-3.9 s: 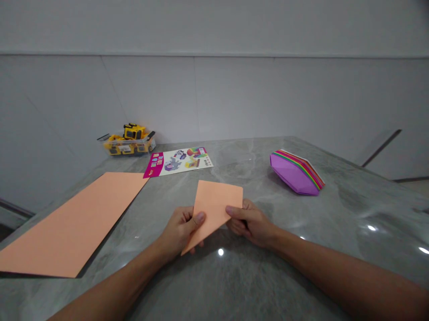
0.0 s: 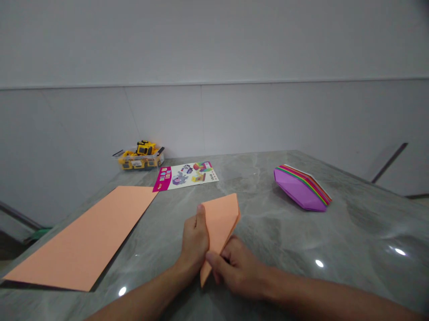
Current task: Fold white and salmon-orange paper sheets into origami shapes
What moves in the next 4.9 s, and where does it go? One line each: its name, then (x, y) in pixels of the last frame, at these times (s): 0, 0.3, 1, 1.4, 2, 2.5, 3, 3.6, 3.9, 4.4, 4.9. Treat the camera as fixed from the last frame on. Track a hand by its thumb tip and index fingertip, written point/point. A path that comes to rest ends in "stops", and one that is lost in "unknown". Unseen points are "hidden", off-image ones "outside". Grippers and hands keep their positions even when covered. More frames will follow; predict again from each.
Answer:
folded salmon-orange paper: (219, 227) (227, 234) (215, 221) (214, 222) (216, 233) (215, 222) (209, 219) (192, 221) (185, 215) (194, 205) (208, 212)
left hand: (210, 205)/(213, 229) (218, 209)/(218, 236) (202, 201)/(200, 224) (204, 201)/(201, 224) (219, 227)/(227, 236) (216, 221)/(218, 247) (216, 222)/(218, 228) (218, 233)/(217, 249) (214, 224)/(216, 236) (208, 210)/(203, 230) (216, 218)/(217, 226)
right hand: (209, 258)/(217, 289) (211, 266)/(224, 293) (219, 225)/(229, 256) (225, 226)/(244, 249) (226, 217)/(238, 246) (217, 231)/(232, 254) (219, 236)/(239, 264) (212, 249)/(235, 266) (212, 234)/(233, 257) (215, 258)/(236, 276) (215, 250)/(231, 276)

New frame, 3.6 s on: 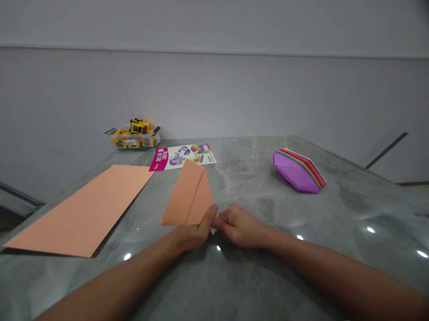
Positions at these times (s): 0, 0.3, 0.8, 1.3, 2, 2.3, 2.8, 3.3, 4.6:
folded salmon-orange paper: (190, 198) (182, 192) (192, 182) (206, 189) (210, 203) (212, 198) (218, 200) (216, 197) (214, 201)
left hand: (215, 209)/(214, 224) (212, 201)/(213, 212) (206, 187)/(200, 206) (214, 195)/(214, 203) (218, 208)/(220, 208) (209, 190)/(211, 200) (208, 185)/(208, 199) (206, 183)/(206, 197) (207, 183)/(213, 196)
right hand: (209, 223)/(230, 238) (209, 210)/(229, 230) (211, 231)/(231, 247) (212, 224)/(226, 247) (214, 216)/(229, 237) (210, 216)/(222, 235) (214, 213)/(225, 234) (221, 199)/(233, 220) (227, 186)/(228, 216)

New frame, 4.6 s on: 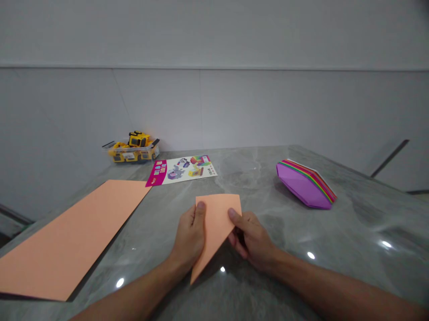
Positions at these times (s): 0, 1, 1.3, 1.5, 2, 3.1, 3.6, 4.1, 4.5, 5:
folded salmon-orange paper: (214, 225) (219, 221) (216, 217) (211, 209) (203, 202) (215, 200) (217, 192) (219, 194) (222, 198) (224, 241)
left hand: (207, 203)/(214, 217) (222, 217)/(232, 244) (218, 213)/(224, 242) (214, 208)/(216, 240) (205, 203)/(210, 232) (207, 210)/(206, 192) (205, 203)/(214, 204) (205, 203)/(213, 203) (207, 204)/(215, 202) (203, 207)/(213, 211)
right hand: (230, 207)/(232, 244) (224, 221)/(220, 220) (220, 225)/(215, 220) (219, 224)/(219, 226) (219, 231)/(216, 232) (223, 217)/(221, 225) (226, 211)/(223, 211) (229, 211)/(224, 216) (229, 218)/(226, 227) (231, 221)/(223, 208)

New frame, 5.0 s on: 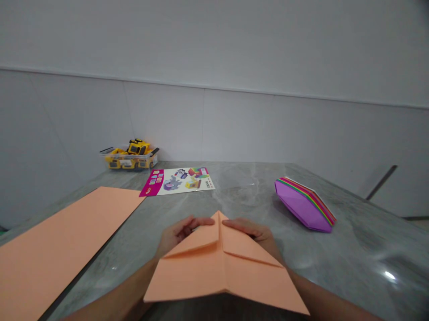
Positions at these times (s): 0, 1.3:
folded salmon-orange paper: (222, 264) (227, 296)
left hand: (200, 223)/(210, 228) (231, 271)/(234, 271)
right hand: (230, 241)/(221, 226) (227, 278)/(224, 283)

